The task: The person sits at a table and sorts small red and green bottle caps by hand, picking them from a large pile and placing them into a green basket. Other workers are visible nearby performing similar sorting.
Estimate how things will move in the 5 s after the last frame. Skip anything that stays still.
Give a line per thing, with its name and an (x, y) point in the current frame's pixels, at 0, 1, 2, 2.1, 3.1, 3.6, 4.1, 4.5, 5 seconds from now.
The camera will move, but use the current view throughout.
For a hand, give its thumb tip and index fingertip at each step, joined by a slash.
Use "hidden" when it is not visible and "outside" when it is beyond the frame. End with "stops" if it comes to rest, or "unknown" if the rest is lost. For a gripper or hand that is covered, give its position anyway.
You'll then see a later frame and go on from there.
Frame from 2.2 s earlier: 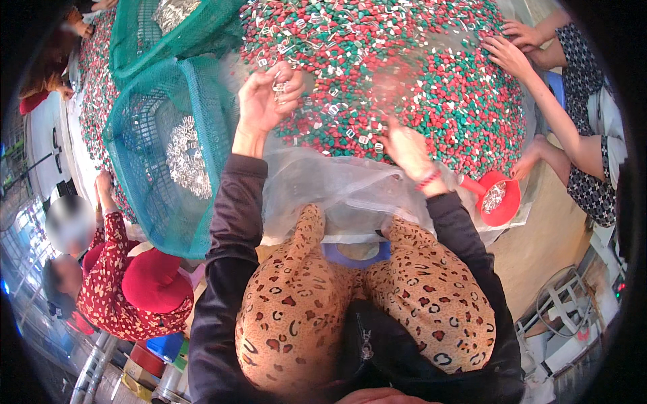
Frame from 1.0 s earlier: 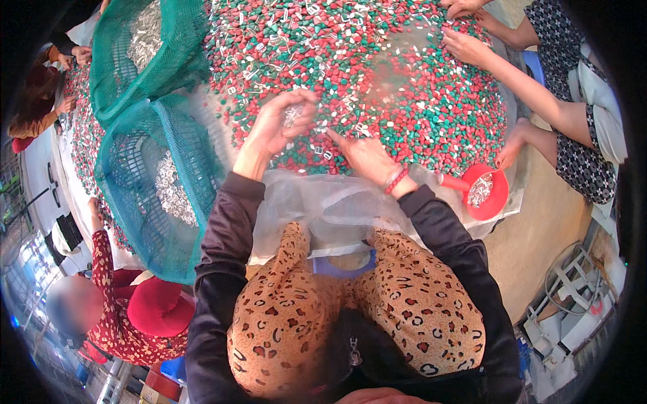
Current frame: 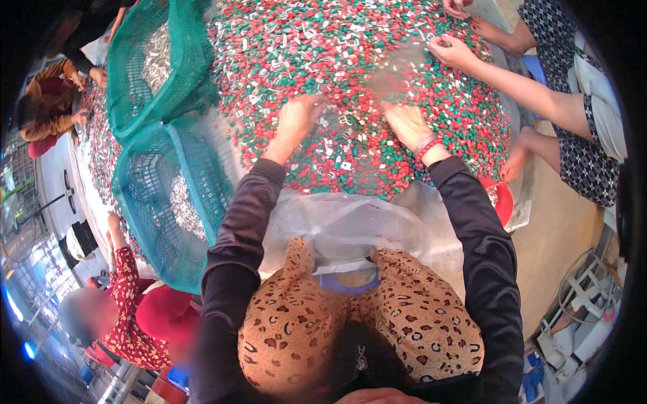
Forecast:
left hand: (321, 106)/(322, 99) (332, 133)/(330, 130) (76, 93)/(93, 75) (80, 92)/(94, 77) (309, 132)/(313, 127) (285, 120)/(279, 140) (275, 135)/(278, 149) (297, 130)/(306, 133) (298, 143)/(305, 147)
right hand: (392, 117)/(391, 112) (438, 126)/(433, 141) (343, 189)/(322, 182) (347, 183)/(327, 174) (349, 129)/(343, 124) (369, 115)/(367, 99) (371, 146)/(372, 126) (354, 157)/(338, 137) (398, 130)/(397, 125)

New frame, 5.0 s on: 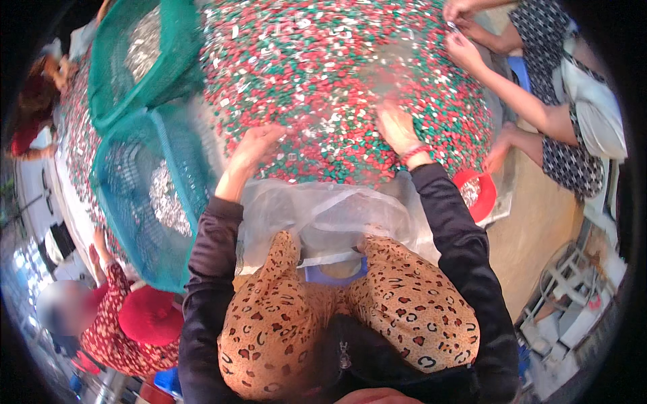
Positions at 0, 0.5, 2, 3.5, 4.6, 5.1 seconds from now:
left hand: (282, 129)/(290, 133) (307, 146)/(310, 142) (286, 158)/(284, 149) (272, 136)/(301, 130) (291, 106)/(285, 104) (308, 115)/(300, 108)
right hand: (384, 119)/(383, 115) (360, 139)/(362, 114) (331, 157)/(328, 147) (339, 150)/(327, 145) (334, 155)/(326, 137) (341, 164)/(335, 156)

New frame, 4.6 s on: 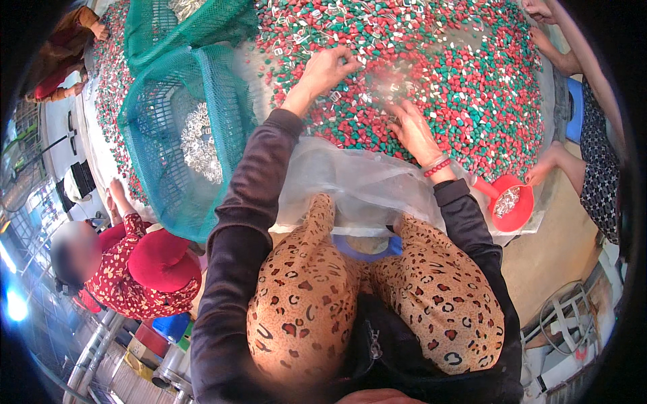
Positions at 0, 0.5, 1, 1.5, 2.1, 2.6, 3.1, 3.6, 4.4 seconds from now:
left hand: (359, 68)/(353, 64) (375, 80)/(367, 72) (317, 47)/(321, 58) (315, 99)/(305, 95) (334, 83)/(322, 77) (367, 91)/(368, 85) (364, 80)/(369, 74) (364, 86)/(371, 79) (368, 77)/(366, 72)
right hand: (393, 126)/(389, 106) (398, 137)/(394, 126) (381, 101)/(369, 87) (413, 110)/(408, 100) (424, 123)/(422, 114) (410, 126)/(407, 116) (391, 95)/(384, 80) (389, 103)/(387, 95) (424, 94)/(431, 75)

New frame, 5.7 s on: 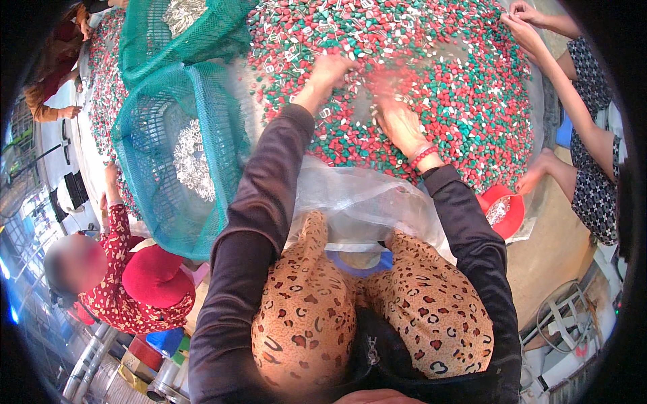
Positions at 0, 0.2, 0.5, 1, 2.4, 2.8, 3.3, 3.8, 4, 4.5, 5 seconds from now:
few small silver buckles: hidden hidden hidden hidden hidden hidden (426, 158) (420, 138) (411, 142) (408, 161) (376, 164)
left hand: (358, 66)/(357, 70) (345, 66)/(346, 61) (349, 78)/(351, 68) (358, 82)/(351, 74) (374, 118)/(377, 113) (366, 110)/(372, 102) (379, 113)/(377, 101) (285, 61)/(286, 56) (274, 66)/(270, 62) (302, 94)/(298, 85) (323, 115)/(322, 103)
right hand: (382, 115)/(383, 104) (384, 113)/(383, 102) (394, 113)/(393, 104) (440, 94)/(440, 88) (431, 110)/(430, 116) (478, 127)/(473, 146) (424, 134)/(413, 126) (417, 116)/(404, 109) (409, 119)/(398, 114) (405, 136)/(396, 136) (365, 140)/(352, 138)

